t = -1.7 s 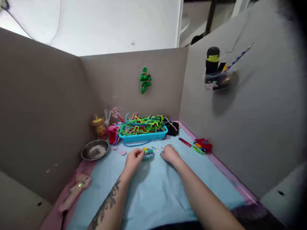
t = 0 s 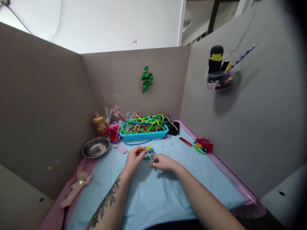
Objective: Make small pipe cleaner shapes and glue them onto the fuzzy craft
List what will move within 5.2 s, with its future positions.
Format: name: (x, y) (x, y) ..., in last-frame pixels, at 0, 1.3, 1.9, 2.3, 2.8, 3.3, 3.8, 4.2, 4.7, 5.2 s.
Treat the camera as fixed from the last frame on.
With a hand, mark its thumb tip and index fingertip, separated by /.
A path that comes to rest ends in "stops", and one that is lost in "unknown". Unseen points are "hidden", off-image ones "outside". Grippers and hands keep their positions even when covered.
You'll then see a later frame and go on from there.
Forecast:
small silver scissors: (152, 160) (152, 150) (163, 147) stops
small yellow pipe cleaner coil: hidden (142, 173) (141, 168) (143, 156) (145, 157) (144, 159) (144, 161) (142, 159) hidden hidden
bundle of red and multicolored pipe cleaners: hidden hidden hidden hidden hidden hidden hidden (213, 159) (210, 157) (206, 158)
left hand: (146, 151)/(145, 152) (136, 157)/(138, 156) (142, 170)/(142, 169) (141, 158)/(142, 157) (142, 157)/(143, 153) (145, 159)/(143, 166) (143, 159)/(141, 164) (143, 159)/(140, 158) (147, 159)/(144, 160) (146, 161)/(144, 162)
right hand: (150, 167)/(154, 169) (152, 159)/(154, 159) (169, 152)/(167, 152) (148, 157)/(148, 158) (146, 157)/(149, 160) (144, 161)/(146, 159) (144, 162)/(148, 163) (162, 175)/(163, 177) (189, 150)/(200, 149) (194, 157)/(194, 153)

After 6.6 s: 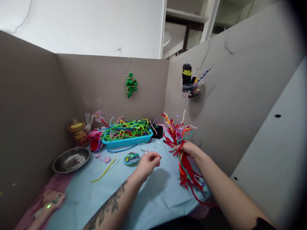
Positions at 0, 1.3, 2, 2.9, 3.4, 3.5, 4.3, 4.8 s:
small yellow pipe cleaner coil: hidden hidden hidden (137, 155) (137, 157) (137, 160) (148, 148) (146, 148)
bundle of red and multicolored pipe cleaners: (183, 152) (181, 133) (128, 124) (132, 122) stops
left hand: (163, 159)/(161, 159) (160, 151)/(159, 152) (125, 156)/(126, 156) (138, 156)/(136, 154) (137, 158)/(136, 158) (138, 159)/(137, 159) (116, 149)/(118, 147) (124, 147)/(123, 149)
right hand: (173, 148)/(176, 146) (170, 127)/(168, 121) (134, 127)/(131, 121) (141, 155)/(140, 152) (139, 157)/(138, 158) (138, 159)/(139, 159) (149, 146)/(150, 148) (148, 147)/(149, 148)

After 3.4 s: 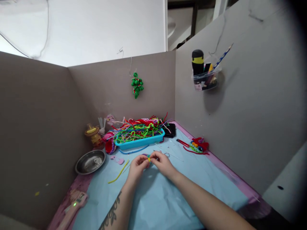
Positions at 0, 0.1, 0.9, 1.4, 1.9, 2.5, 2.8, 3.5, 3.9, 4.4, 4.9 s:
small yellow pipe cleaner coil: (149, 160) (149, 162) (160, 149) (157, 149) (157, 150) (151, 158) (151, 157) (149, 161) stops
blue pipe cleaner: (134, 151) (134, 151) (134, 151) (135, 150) (137, 148) (128, 160) (123, 167) (123, 169) (122, 168) (123, 170) (123, 171)
left hand: (149, 161)/(148, 160) (150, 162)/(149, 161) (128, 151)/(129, 149) (136, 149)/(135, 150) (136, 149)/(137, 151) (146, 165)/(146, 160) (146, 164)/(149, 161) (146, 163)/(149, 161) (146, 164)/(149, 163) stops
right hand: (151, 160)/(150, 160) (150, 161)/(151, 161) (161, 148)/(162, 149) (159, 149)/(160, 150) (158, 150)/(159, 150) (152, 157)/(154, 157) (152, 157)/(154, 157) (149, 162)/(149, 160) (149, 163)/(148, 162) (150, 163)/(149, 160) (152, 162)/(150, 160)

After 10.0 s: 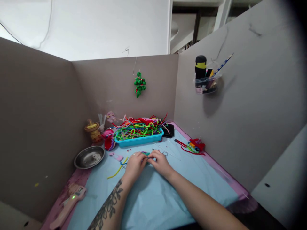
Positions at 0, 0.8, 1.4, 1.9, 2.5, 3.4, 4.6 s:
blue pipe cleaner: (124, 164) (124, 168) (123, 169) (123, 170) (124, 170) (122, 169) (125, 171)
right hand: (149, 159)/(147, 159) (150, 155)/(151, 157) (150, 159)/(150, 160) (150, 159)/(150, 160) (149, 160)/(150, 161) (150, 160)/(147, 160) (150, 155)/(153, 155)

